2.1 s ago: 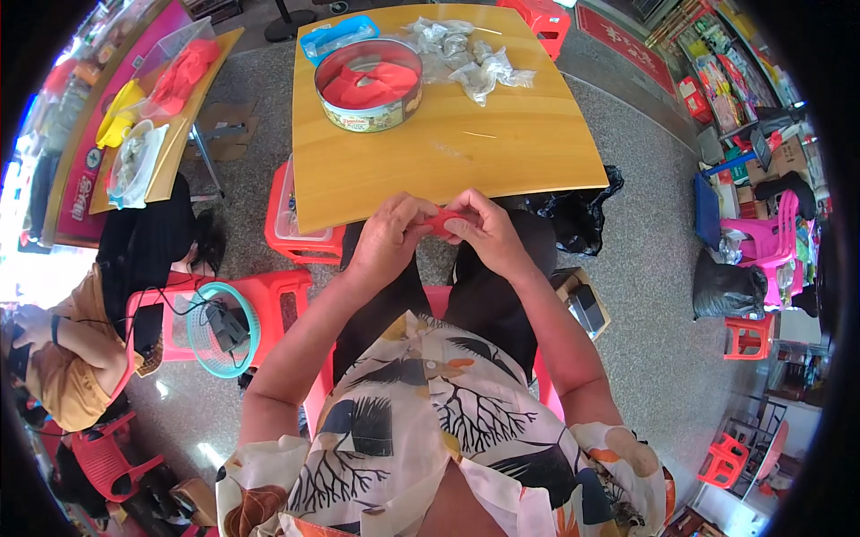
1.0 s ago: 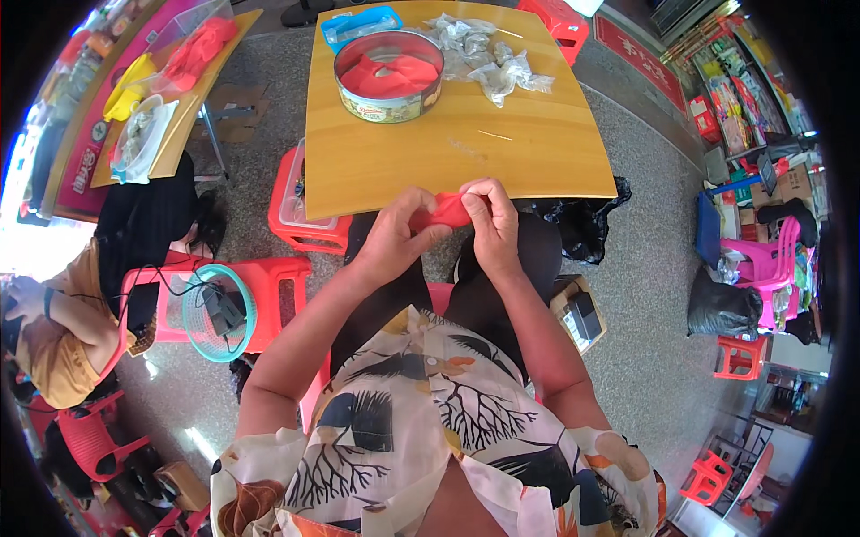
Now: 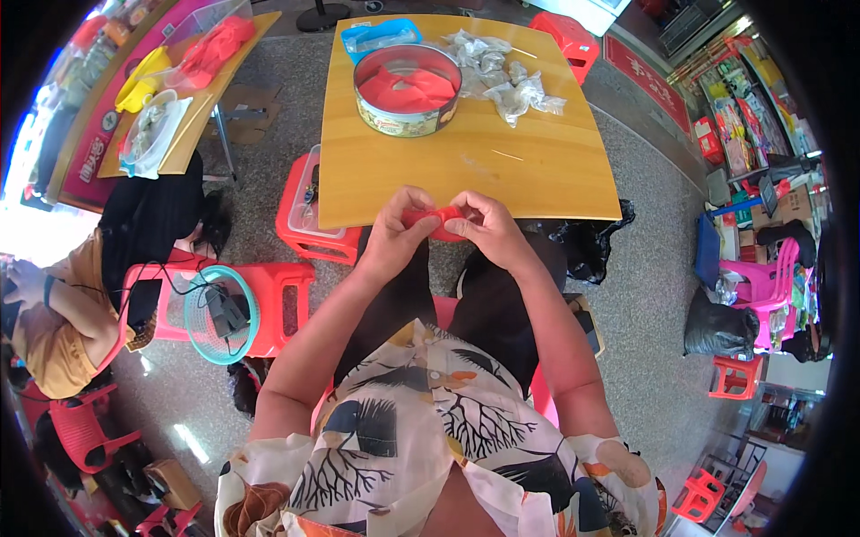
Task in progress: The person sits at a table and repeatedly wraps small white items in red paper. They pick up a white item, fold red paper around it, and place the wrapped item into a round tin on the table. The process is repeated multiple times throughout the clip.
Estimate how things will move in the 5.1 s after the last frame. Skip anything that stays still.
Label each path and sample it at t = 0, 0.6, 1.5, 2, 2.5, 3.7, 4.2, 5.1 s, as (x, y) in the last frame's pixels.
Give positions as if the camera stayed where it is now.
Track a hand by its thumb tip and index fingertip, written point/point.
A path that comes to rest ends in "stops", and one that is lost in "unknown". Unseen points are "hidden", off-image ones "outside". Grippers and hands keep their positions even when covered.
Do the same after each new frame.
red paper pouch: (438, 223) (419, 181) (431, 207) (429, 191) (417, 168) (412, 207) (407, 219) (183, 298)
left hand: (435, 218)/(432, 210) (326, 189)/(326, 175) (428, 214)/(423, 201) (419, 188)/(415, 177) (403, 175)/(398, 161) (400, 230)/(394, 199) (390, 215)/(395, 210) (185, 308)/(182, 298)
right hand: (447, 220)/(454, 220) (434, 175)/(435, 184) (435, 200)/(441, 201) (431, 208)/(432, 186) (460, 190)/(461, 184) (422, 220)/(429, 188) (427, 212)/(429, 202) (479, 202)/(475, 199)

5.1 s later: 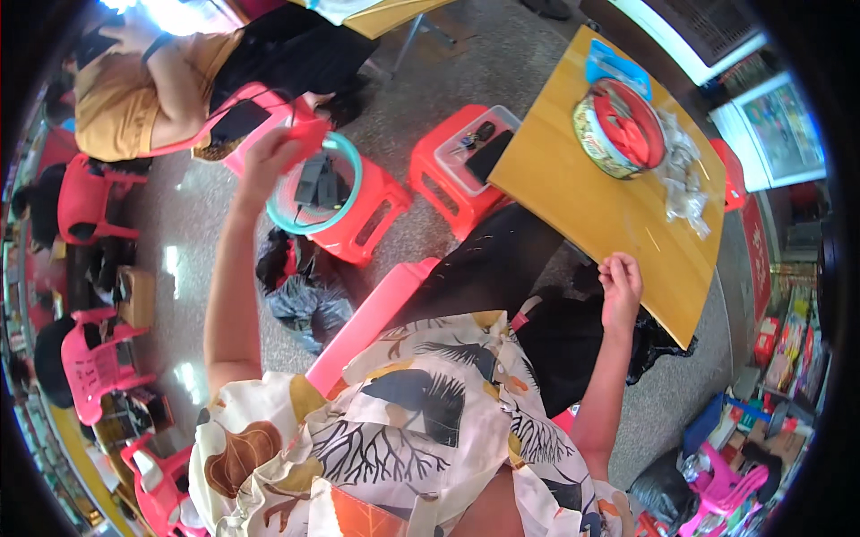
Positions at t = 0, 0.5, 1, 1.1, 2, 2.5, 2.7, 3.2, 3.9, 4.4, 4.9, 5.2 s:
red paper pouch: (304, 140) (253, 277) hidden hidden hidden hidden hidden hidden hidden hidden hidden hidden
small white sachet: (680, 204) (680, 204) (680, 204) (680, 204) (676, 192) (590, 221) (596, 216) (591, 194) (574, 222) (586, 224) (589, 235) (599, 245)
left hand: (300, 150)/(302, 139) (249, 278)/(249, 273) (227, 241)/(226, 241) (223, 188)/(225, 188) (473, 122)/(474, 121) (581, 228)/(587, 205) (589, 218)/(594, 203) (572, 184)/(566, 187) (549, 208)/(548, 207) (572, 224)/(582, 210) (573, 235)/(575, 224) (583, 260)/(585, 251)
right hand: (617, 259)/(615, 255) (603, 256)/(601, 252) (610, 263)/(609, 259) (621, 261)/(619, 257) (669, 195)/(678, 195) (592, 235)/(595, 226) (611, 227)/(609, 222) (607, 203)/(601, 206) (593, 236)/(593, 238) (593, 224)/(598, 223) (591, 239)/(600, 232) (614, 246)/(614, 239)

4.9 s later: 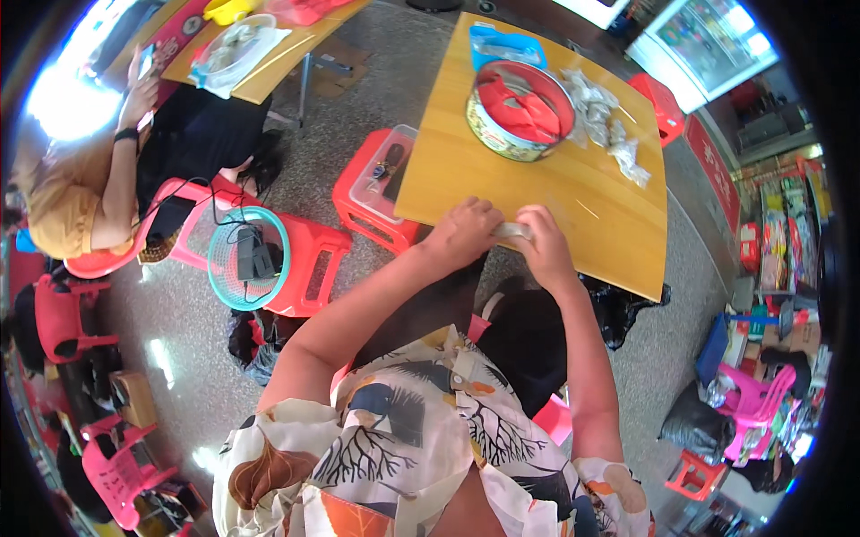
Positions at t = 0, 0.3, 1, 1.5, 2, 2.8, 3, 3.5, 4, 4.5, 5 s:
small white sachet: (511, 232) (514, 237) (547, 262) (581, 290) (556, 288) (552, 248) (551, 239) (543, 267) (529, 273) (555, 259) (542, 273)
red paper pouch: hidden hidden hidden (528, 91) (520, 219) (522, 237) (514, 236) (513, 237) (511, 212) (518, 229) (519, 220)
left hand: (497, 236)/(496, 225) (509, 263)/(511, 250) (515, 118)/(510, 111) (516, 94)/(516, 93) (509, 224)/(514, 214) (514, 248)/(511, 232) (512, 228)/(510, 220) (504, 230)/(504, 233) (501, 219)/(501, 221) (508, 227)/(507, 231) (510, 232)/(515, 231)
right hand: (516, 235)/(523, 224) (540, 235)/(539, 227) (567, 256)/(555, 242) (589, 267)/(578, 250) (539, 242)/(530, 224) (535, 239)/(538, 224) (534, 233)/(541, 205) (533, 228)/(528, 220) (514, 241)/(524, 220) (537, 242)/(542, 228) (517, 254)/(528, 227)

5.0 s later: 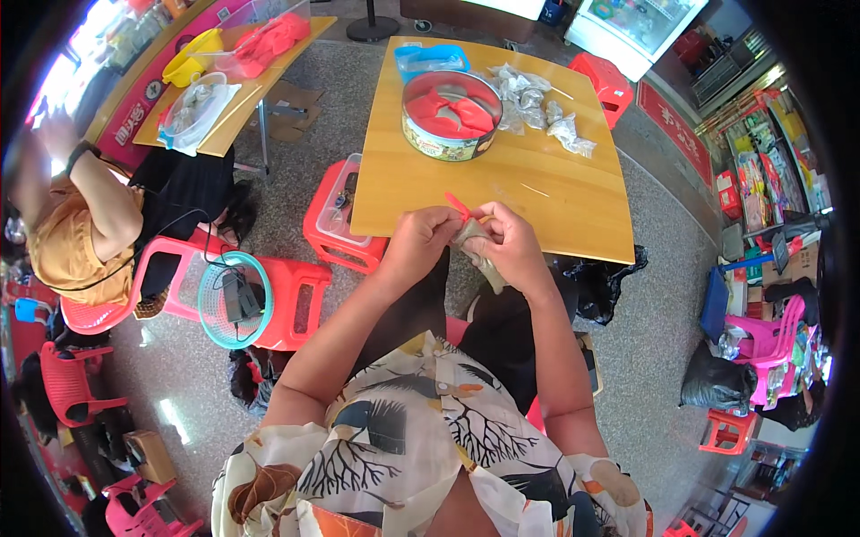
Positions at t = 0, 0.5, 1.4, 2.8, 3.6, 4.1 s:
small white sachet: (480, 250) (487, 256) (477, 259) (493, 349) (505, 310) (490, 260)
red paper pouch: (461, 212) (472, 219) (472, 211) (468, 311) (473, 281) (463, 265)
left hand: (454, 225)/(459, 223) (458, 234)/(456, 229) (460, 231)/(456, 226) (471, 315)/(474, 303) (480, 293)/(489, 280) (476, 277)/(481, 262)
right hand: (465, 244)/(472, 218) (472, 235)/(478, 227) (477, 229)/(477, 218) (486, 333)/(473, 333) (494, 296)/(492, 297) (479, 260)/(480, 252)

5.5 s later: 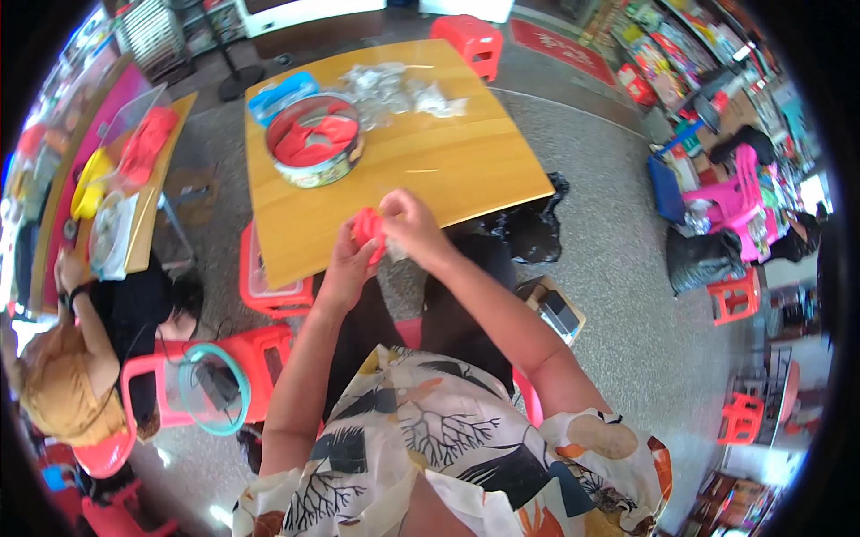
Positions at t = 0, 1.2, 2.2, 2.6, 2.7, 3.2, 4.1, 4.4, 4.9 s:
small white sachet: (395, 246) (349, 212) (347, 222) (351, 233) (350, 238) (374, 239) (370, 243) (362, 243) (361, 249)
red paper pouch: (368, 232) (329, 228) (349, 248) (346, 244) (342, 239) (357, 235) (361, 232) (347, 223) (357, 224)
left hand: (375, 235)/(369, 214) (337, 228)/(333, 221) (346, 234)/(345, 236) (347, 237)/(347, 238) (347, 236)/(348, 239) (361, 240)/(361, 245) (357, 248)/(354, 249) (352, 238)/(351, 242) (347, 242)/(346, 243)
right hand: (382, 221)/(382, 208) (340, 221)/(346, 208) (349, 233)/(344, 215) (352, 240)/(346, 227) (352, 243)/(346, 231) (366, 239)/(371, 228) stops

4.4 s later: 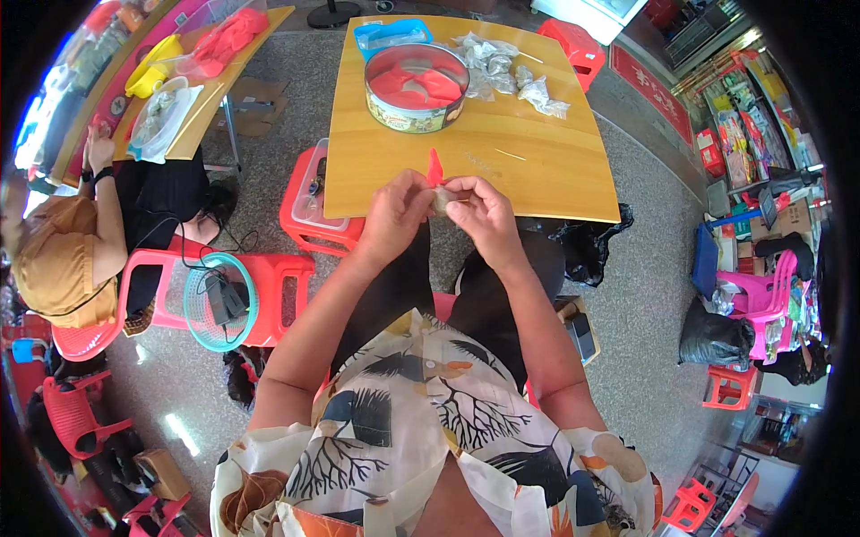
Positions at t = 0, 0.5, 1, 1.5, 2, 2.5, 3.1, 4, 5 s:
small white sachet: (442, 201) (441, 206) (450, 206) (446, 202) hidden hidden (456, 212) hidden (455, 192)
red paper pouch: (434, 176) (446, 181) (453, 177) (457, 180) (463, 180) (465, 184) (458, 184) (467, 183) (453, 175)
left hand: (433, 193)/(430, 196) (429, 194)/(428, 195) (439, 191)/(437, 195) (439, 191)/(439, 188) (446, 194)/(448, 195) (452, 197)/(449, 200) (443, 194)/(440, 197) (455, 200)/(451, 196) (441, 178)/(436, 153)
right hand: (448, 204)/(450, 191) (447, 201)/(453, 188) (454, 202)/(452, 191) (460, 194)/(463, 181) (454, 196)/(462, 186) (464, 202)/(462, 192) (469, 206)/(464, 192) (469, 194)/(481, 187) (450, 201)/(460, 184)

